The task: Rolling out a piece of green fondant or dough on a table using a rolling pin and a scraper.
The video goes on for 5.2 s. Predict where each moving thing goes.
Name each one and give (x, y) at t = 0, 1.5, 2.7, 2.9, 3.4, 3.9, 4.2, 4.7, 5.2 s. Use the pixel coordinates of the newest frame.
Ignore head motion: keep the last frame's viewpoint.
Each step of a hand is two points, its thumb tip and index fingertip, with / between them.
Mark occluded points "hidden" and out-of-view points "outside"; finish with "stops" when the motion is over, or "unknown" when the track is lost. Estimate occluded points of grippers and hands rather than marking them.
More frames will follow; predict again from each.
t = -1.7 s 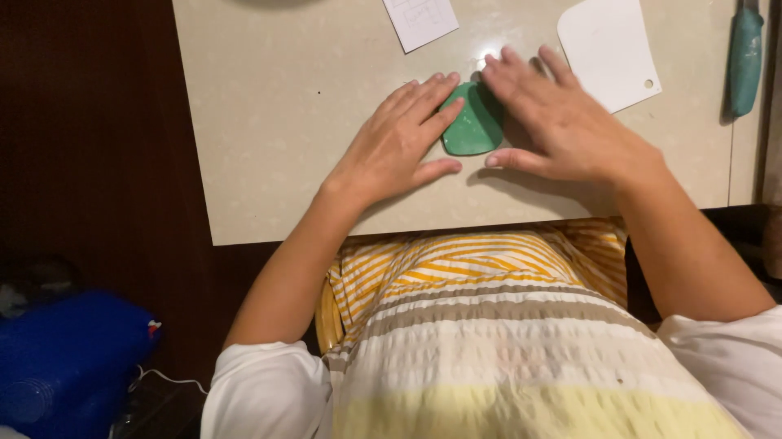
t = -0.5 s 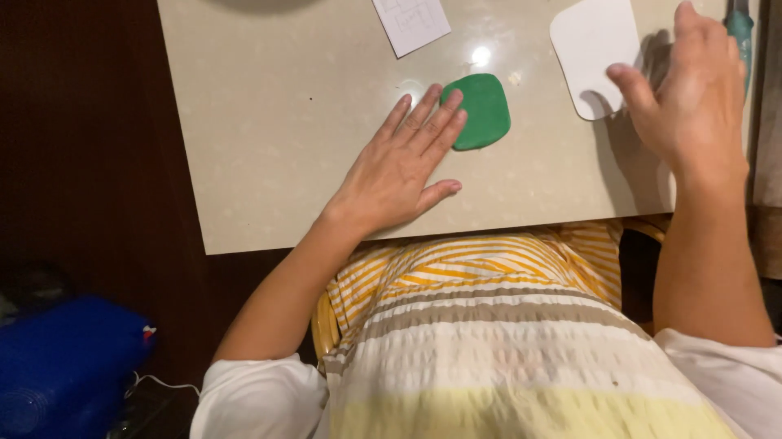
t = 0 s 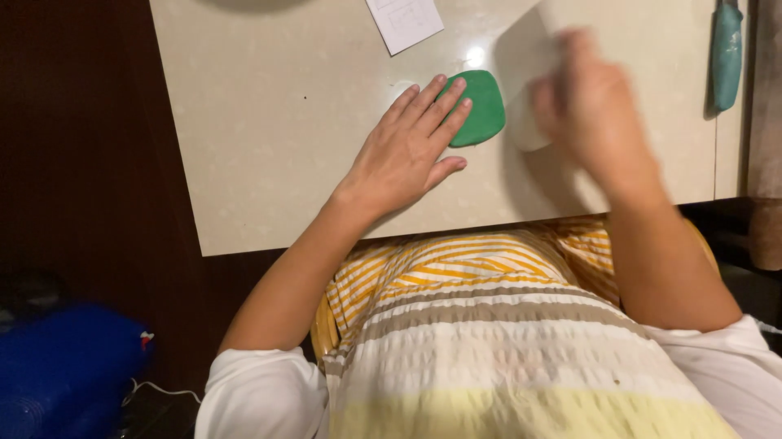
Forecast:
green dough slab: (474, 109) (479, 130) (428, 141) (439, 144) (439, 137) (446, 136) (446, 130) (455, 107) (471, 116)
white plastic scraper: (533, 76) (653, 53) (653, 53) (653, 53) (653, 53) (662, 38) (617, 33) (550, 52) (557, 68)
left hand: (462, 164)/(468, 99) (260, 2)/outside (286, 21)/(284, 24) (293, 18)/(283, 29) (363, 81)/(359, 51) (463, 237)/(456, 156) (465, 226)/(455, 149) (425, 137)/(423, 64) (433, 144)/(463, 86)
right hand: (551, 76)/(574, 45) (456, 157)/(447, 94) (456, 176)/(430, 158) (460, 126)/(447, 116) (503, 137)/(494, 78) (621, 73)/(688, 40) (670, 38)/(668, 41) (571, 39)/(587, 21) (595, 98)/(605, 62)

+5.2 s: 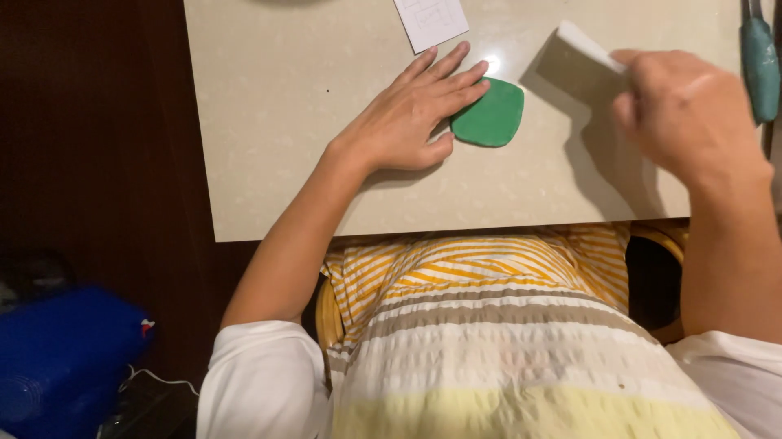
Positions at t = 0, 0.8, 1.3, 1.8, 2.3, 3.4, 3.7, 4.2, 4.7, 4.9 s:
green dough slab: (489, 113) (512, 105) (512, 106) (492, 93) (492, 86) (495, 96) (470, 90) (465, 87) (473, 98) (470, 94)
white plastic scraper: (580, 67) (554, 60) (564, 46) (559, 28) (511, 46) (568, 23) (584, 17) (484, 42) (619, 30) (628, 28)
left hand: (449, 139)/(483, 82) (531, 188)/(520, 100) (530, 181)/(520, 99) (486, 165)/(512, 134) (528, 187)/(522, 101) (510, 158)/(532, 112) (461, 156)/(479, 140) (503, 190)/(506, 110) (464, 190)/(457, 106) (471, 197)/(465, 108)
right hand: (616, 101)/(628, 64) (572, 79)/(584, 42) (580, 64)/(590, 31) (578, 50)/(581, 13) (552, 43)/(538, 22) unknown

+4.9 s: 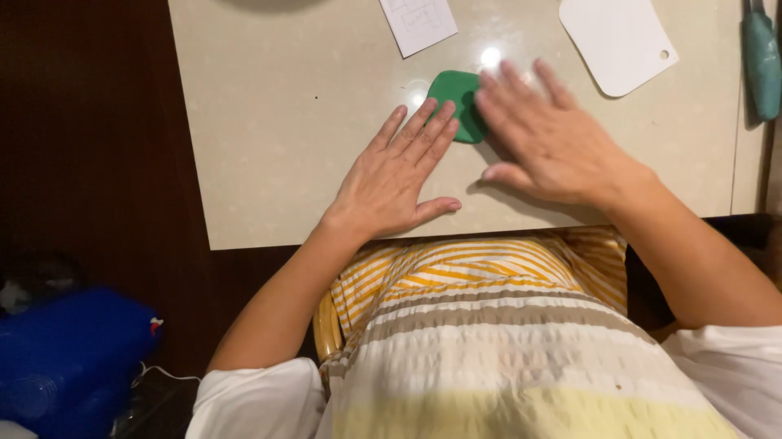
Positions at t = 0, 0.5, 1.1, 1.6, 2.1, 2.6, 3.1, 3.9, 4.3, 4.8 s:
green dough slab: (459, 105) (467, 116) (473, 132) (470, 153) (469, 152) (480, 159) (480, 159) (480, 156) (484, 153) (478, 167)
white plastic scraper: (618, 39) (618, 39) (573, 56) (509, 75) (626, 71) stops
left hand: (463, 208)/(456, 119) (456, 156)/(457, 63) (477, 227)/(488, 155) (454, 194)/(461, 116) (467, 204)/(460, 93) (474, 189)/(441, 104) (418, 153)/(435, 90) (410, 153)/(437, 92) (385, 142)/(408, 85) (385, 137)/(391, 77)
right hand: (496, 162)/(499, 78) (540, 124)/(566, 45) (579, 72)/(610, 35) (543, 82)/(546, 62) (578, 133)/(614, 59) (552, 165)/(545, 91) (611, 116)/(550, 66) (610, 112)/(536, 72) (535, 130)/(542, 79) (490, 162)/(498, 135)

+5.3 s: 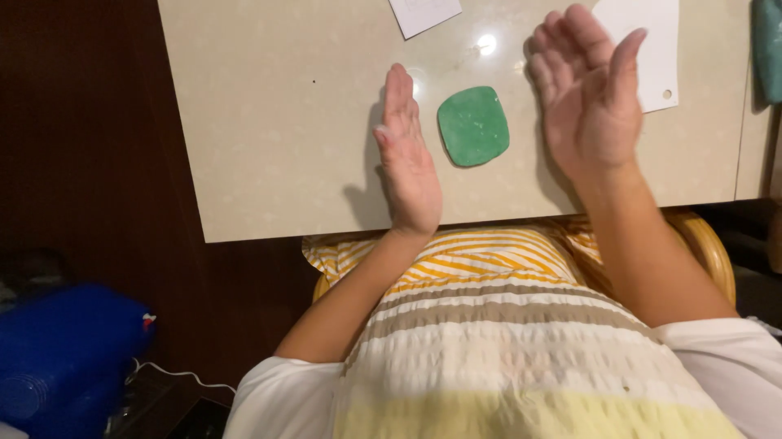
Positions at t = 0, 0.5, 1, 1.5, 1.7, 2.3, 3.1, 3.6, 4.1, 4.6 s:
green dough slab: (473, 126) (471, 123) (476, 131) (477, 133) (484, 130) (487, 115) (479, 111) (476, 115) (481, 102) (482, 121)
white plastic scraper: (641, 54) (641, 54) (641, 54) (633, 62) (622, 68) (520, 84) (513, 85) (506, 91) (515, 83) (496, 184)
left hand: (387, 134)/(402, 76) (411, 134)/(417, 71) (408, 127)/(420, 64) (469, 182)/(491, 133) (474, 181)/(501, 138) (477, 206)/(494, 112) (431, 133)/(425, 67) (436, 136)/(428, 67) (421, 121)/(430, 54) (459, 202)/(498, 118)
right hand: (602, 67)/(551, 34) (604, 63)/(520, 26) (604, 66)/(521, 29) (617, 88)/(702, 31) (602, 84)/(662, 41) (529, 97)/(546, 74) (525, 109)/(531, 64) (525, 117)/(532, 75) (537, 105)/(550, 68) (528, 183)/(509, 171)

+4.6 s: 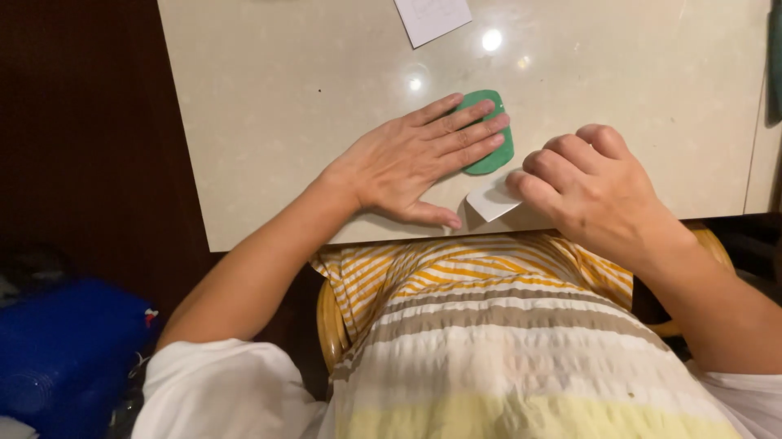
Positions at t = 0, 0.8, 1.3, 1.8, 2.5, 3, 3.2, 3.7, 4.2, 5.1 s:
green dough slab: (485, 132) (483, 128) (484, 130) (482, 118) (472, 112) (474, 122) (475, 116) (479, 119) (482, 114) (442, 112)
white plastic scraper: (499, 198) (487, 187) (481, 181) (496, 171) (470, 61) (455, 99) (488, 57) (538, 154) (482, 171) (483, 121)
left hand: (460, 213)/(501, 129) (447, 235)/(499, 133) (446, 239)/(498, 133) (443, 233)/(497, 137) (497, 246)/(519, 154) (491, 255)/(519, 155) (482, 253)/(515, 160) (481, 173)/(480, 45) (451, 173)/(503, 121) (435, 203)/(431, 137)
right hand: (530, 195)/(512, 183) (505, 175)/(502, 173) (501, 169)/(497, 166) (537, 157)/(526, 155) (516, 52)/(514, 55) (500, 85)/(480, 78) (521, 55)/(514, 53) (595, 140)/(577, 136) (492, 162)/(493, 159) (476, 127)/(477, 67)

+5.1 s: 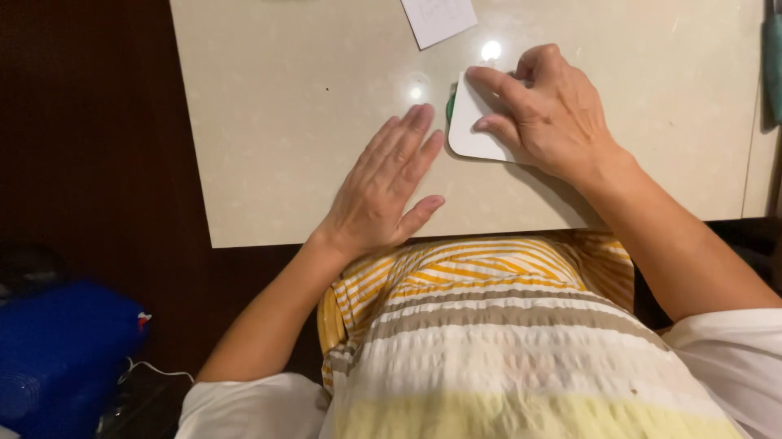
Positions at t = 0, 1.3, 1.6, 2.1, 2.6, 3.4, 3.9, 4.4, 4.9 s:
green dough slab: (451, 107) (466, 97) (487, 114) (517, 115) (514, 119) (507, 120) (497, 150) stops
white plastic scraper: (491, 117) (489, 123) (665, 48) (632, 96) (519, 90) (583, 100) (499, 103) (522, 107) (510, 106)
left hand: (444, 196)/(442, 129) (479, 205)/(498, 132) (446, 143)/(515, 74) (492, 126)/(478, 60) (495, 214)/(524, 135) (474, 138)/(506, 59) (429, 65)/outside (392, 41)/outside (426, 63)/outside
right hand: (484, 123)/(486, 64) (519, 92)/(529, 83) (687, 49)/(702, 41) (639, 83)/(678, 48) (547, 94)/(554, 74) (607, 86)/(626, 49) (498, 97)/(515, 31) (437, 117)/(452, 32) (516, 145)/(561, 42)

